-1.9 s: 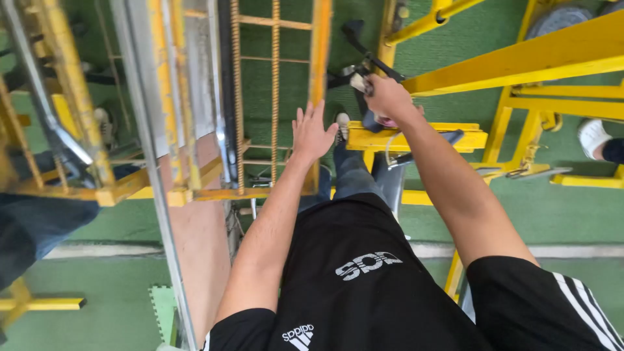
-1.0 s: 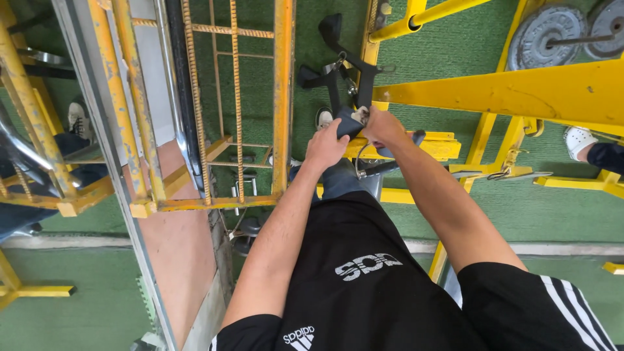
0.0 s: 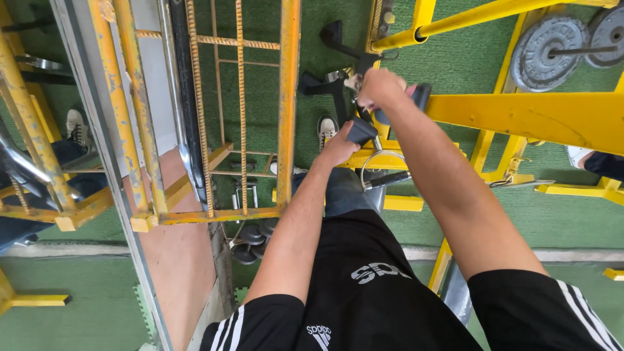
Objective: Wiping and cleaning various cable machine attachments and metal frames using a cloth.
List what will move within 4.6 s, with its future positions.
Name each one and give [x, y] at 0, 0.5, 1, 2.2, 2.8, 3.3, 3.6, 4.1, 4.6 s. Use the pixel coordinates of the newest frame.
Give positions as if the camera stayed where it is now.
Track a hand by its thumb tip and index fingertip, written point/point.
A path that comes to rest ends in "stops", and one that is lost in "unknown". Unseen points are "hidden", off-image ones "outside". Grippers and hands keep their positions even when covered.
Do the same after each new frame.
pinkish patterned cleaning cloth: [355, 85] [333, 95] [330, 93] [344, 83] [335, 97] [320, 131] [311, 139] [278, 145] [274, 142]
long black wide-grip pulldown bar: [366, 63] [356, 66] [356, 67] [337, 81] [341, 63] [328, 73] [319, 80] [272, 90] [279, 81]
shorter black grip attachment: [340, 100] [325, 133] stops
left hand: [358, 147]/[350, 120] [342, 119]/[344, 110] [330, 109]/[342, 113] [336, 115]/[338, 112] [316, 167]/[314, 132] [293, 220]/[294, 171] [283, 240]/[284, 186] [259, 238]/[257, 185] [261, 220]/[255, 176]
right hand: [370, 105]/[372, 96] [344, 109]/[349, 105] [338, 110]/[345, 112] [333, 87]/[324, 93] [319, 99]/[308, 98] [302, 130]/[293, 118] [294, 142]/[284, 124] [257, 145]/[247, 132] [254, 140]/[247, 133]

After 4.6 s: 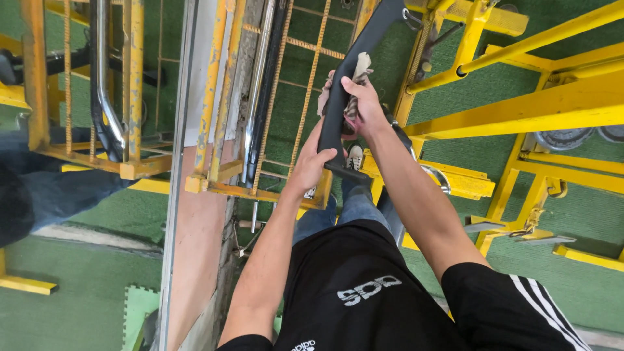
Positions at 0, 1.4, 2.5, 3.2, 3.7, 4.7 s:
pinkish patterned cleaning cloth: [358, 83] [342, 127] [334, 89] [338, 66] [373, 4] [333, 80]
long black wide-grip pulldown bar: [382, 21] [360, 40] [365, 41] [377, 22] [354, 40] [375, 12]
left hand: [333, 152]/[332, 114] [299, 118]/[323, 110] [313, 113]/[322, 105] [315, 102]/[323, 116] [311, 110]/[313, 123] [316, 110]/[312, 110]
right hand: [343, 77]/[335, 73] [316, 135]/[313, 106] [338, 116]/[335, 92] [336, 90]/[336, 67] [385, 18]/outside [341, 95]/[329, 83]

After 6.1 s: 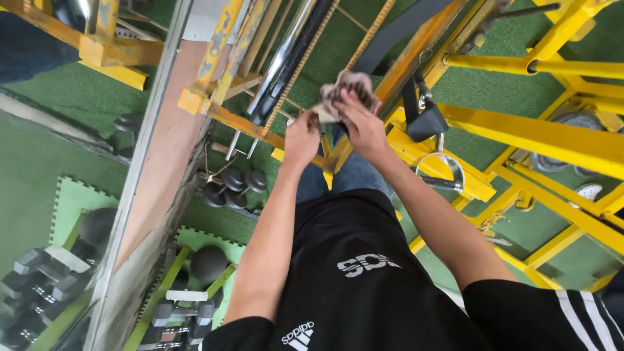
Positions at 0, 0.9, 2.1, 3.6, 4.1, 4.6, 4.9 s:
pinkish patterned cleaning cloth: [348, 94] [337, 110] [334, 91] [411, 15] [403, 31] [423, 37] [430, 28]
long black wide-grip pulldown bar: [409, 21] [375, 43] [404, 19] outside outside outside outside
left hand: [315, 120]/[316, 110] [317, 134]/[319, 95] [306, 105]/[296, 87] [371, 57]/[361, 17] [360, 69]/[351, 51] [373, 63]/[362, 75] [387, 69]/[376, 67]
right hand: [346, 117]/[340, 102] [348, 125]/[345, 111] [334, 128]/[312, 112] [396, 56]/[409, 7] [389, 67]/[399, 29] [416, 35]/[425, 29] [402, 26]/[430, 14]

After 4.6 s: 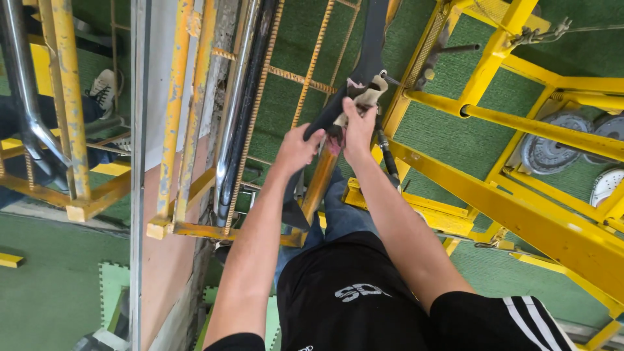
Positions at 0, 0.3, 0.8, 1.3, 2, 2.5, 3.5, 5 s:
pinkish patterned cleaning cloth: [361, 101] [361, 97] [344, 92] [300, 105] [334, 112] [342, 81] [325, 56] [357, 109]
long black wide-grip pulldown bar: [367, 68] [371, 69] [356, 58] [316, 38] [320, 44] [327, 53] [328, 98] [345, 148]
left hand: [323, 132]/[319, 141] [332, 137]/[326, 136] [350, 152]/[333, 116] [329, 159]/[312, 114] [332, 150]/[313, 114] [337, 149]/[323, 116] [320, 165]/[316, 148] [315, 175]/[314, 164]
right hand: [353, 102]/[361, 95] [337, 101]/[359, 85] [347, 100]/[347, 82] [302, 79]/[306, 71] [306, 82]/[313, 76] [333, 97]/[349, 70] [334, 74]/[314, 55] [360, 131]/[352, 104]

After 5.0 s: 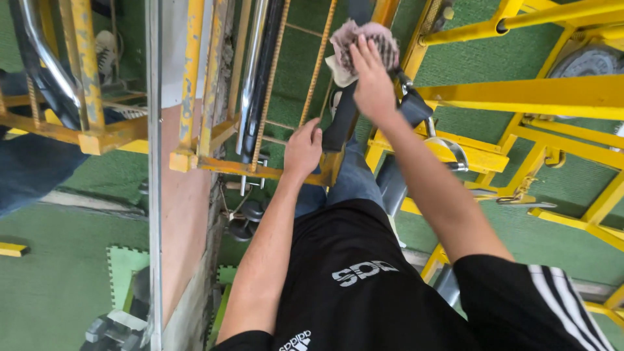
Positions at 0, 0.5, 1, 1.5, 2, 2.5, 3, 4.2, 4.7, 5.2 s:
pinkish patterned cleaning cloth: [361, 51] [362, 73] [345, 134] [358, 124] [345, 137] [344, 129] [363, 52] outside [380, 4] outside
long black wide-grip pulldown bar: [349, 98] [360, 36] [365, 62] [367, 66] [365, 74] [365, 69] [359, 12] outside outside [333, 5]
left hand: [319, 129]/[317, 119] [316, 131]/[313, 121] [311, 126]/[311, 114] [299, 123]/[310, 114] [306, 126]/[319, 128] [308, 127]/[319, 131] [312, 111]/[313, 119] outside outside [322, 10]/[318, 32]
right hand: [365, 77]/[355, 45] [362, 101]/[351, 71] [338, 146]/[328, 130] [344, 146]/[336, 131] [347, 153]/[334, 142] [353, 152]/[329, 149] [366, 84]/[351, 53] [390, 21]/outside [387, 15]/outside outside

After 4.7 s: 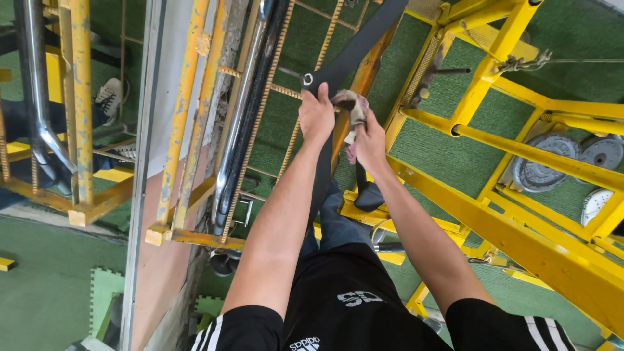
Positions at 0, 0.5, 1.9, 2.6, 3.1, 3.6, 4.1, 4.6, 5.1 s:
pinkish patterned cleaning cloth: [353, 112] [352, 107] [325, 162] [302, 164] [324, 133] [345, 84] [350, 91] [343, 86] [350, 102]
long black wide-grip pulldown bar: [327, 83] [309, 114] [284, 180] [267, 189] [269, 193] [268, 193] [264, 194] stops
left hand: [323, 84]/[309, 90] [299, 120]/[295, 132] [271, 188]/[266, 196] [268, 187]/[251, 177] [303, 167]/[295, 137] [301, 168]/[295, 140] [302, 167]/[299, 140] [308, 170]/[305, 138] [311, 174]/[302, 137]
right hand: [359, 123]/[357, 107] [369, 93]/[357, 97] [317, 165]/[322, 163] [314, 183]/[292, 170] [324, 157]/[312, 136] [359, 100]/[347, 77] [357, 104]/[344, 83] [349, 108]/[346, 69] [354, 122]/[355, 94]

